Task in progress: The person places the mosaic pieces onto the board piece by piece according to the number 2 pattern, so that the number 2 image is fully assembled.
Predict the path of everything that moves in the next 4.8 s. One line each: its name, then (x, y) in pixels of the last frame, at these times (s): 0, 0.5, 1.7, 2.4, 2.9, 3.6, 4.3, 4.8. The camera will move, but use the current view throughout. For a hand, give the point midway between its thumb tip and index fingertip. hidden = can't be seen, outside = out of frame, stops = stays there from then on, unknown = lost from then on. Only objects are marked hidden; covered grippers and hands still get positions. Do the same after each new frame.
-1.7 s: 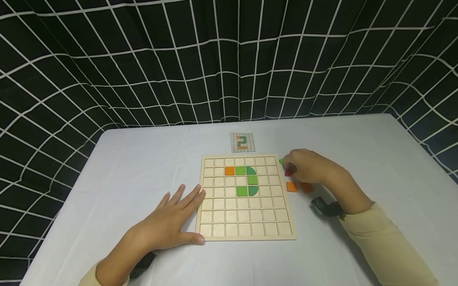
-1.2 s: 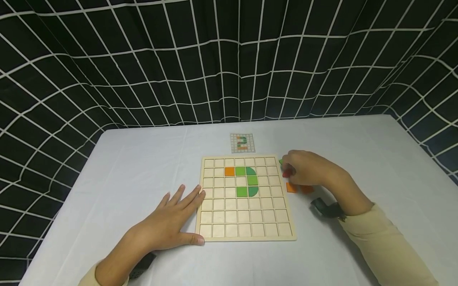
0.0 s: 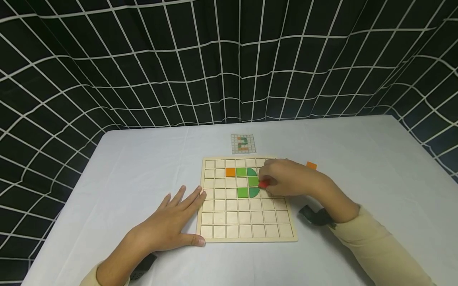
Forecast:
red quarter-circle tile: (263, 184) (252, 188) (231, 193) stops
green square tile: (284, 163) (284, 163) (284, 163) (284, 163) (287, 165) (285, 166) (274, 172) (262, 183)
right hand: (273, 188) (260, 193) (238, 195) (259, 182) (291, 170) (289, 170) (279, 176) (267, 188)

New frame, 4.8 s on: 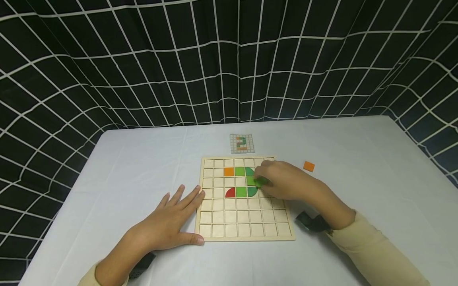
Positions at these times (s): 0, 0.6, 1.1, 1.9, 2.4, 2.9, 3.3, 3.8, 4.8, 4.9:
green square tile: (260, 182) (243, 199) (235, 202) (229, 204) stops
right hand: (266, 187) (249, 203) (239, 204) (237, 209) (240, 220) (240, 225) (244, 234) (274, 221) (298, 200) (297, 200)

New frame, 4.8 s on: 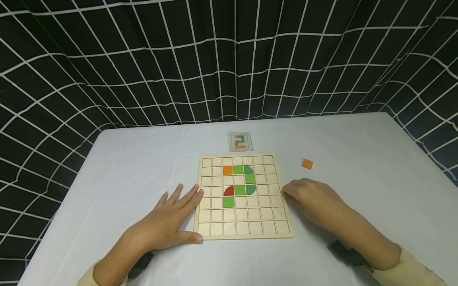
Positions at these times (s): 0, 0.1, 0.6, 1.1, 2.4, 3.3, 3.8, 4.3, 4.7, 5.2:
orange square tile: hidden hidden (291, 199) (271, 210) (228, 216) stops
orange square tile: (304, 185) (304, 185) (304, 185) (304, 185) (304, 185) (304, 185) (299, 203) (299, 201) (298, 202) (295, 203)
right hand: (296, 198) (295, 198) (293, 200) (276, 213) (236, 217) (264, 232) (299, 208) (301, 202) (299, 203) (296, 206)

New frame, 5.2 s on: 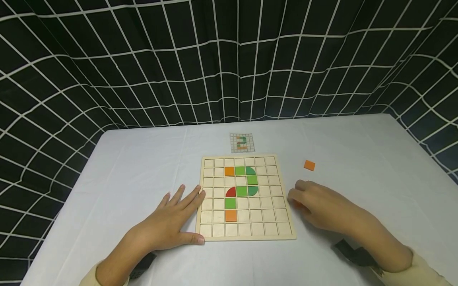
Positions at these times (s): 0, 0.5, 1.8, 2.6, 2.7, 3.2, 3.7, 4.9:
orange square tile: (298, 205) (295, 205) (273, 210) (254, 214) (252, 214) (243, 216) hidden (244, 215)
right hand: (299, 207) (298, 208) (278, 213) (260, 214) (257, 214) (251, 216) (251, 218) (262, 227)

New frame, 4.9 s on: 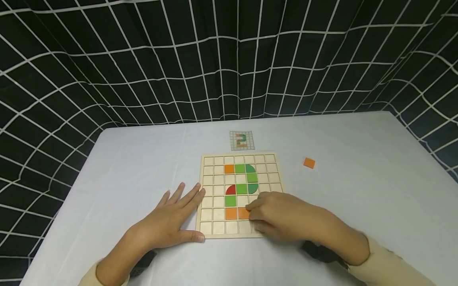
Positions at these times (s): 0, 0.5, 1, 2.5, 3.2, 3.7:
orange square tile: (309, 163) (306, 165) (303, 166) (274, 195) (263, 204) (257, 212)
right hand: (262, 225) (312, 166) (310, 167) (281, 198) (269, 206) (263, 212)

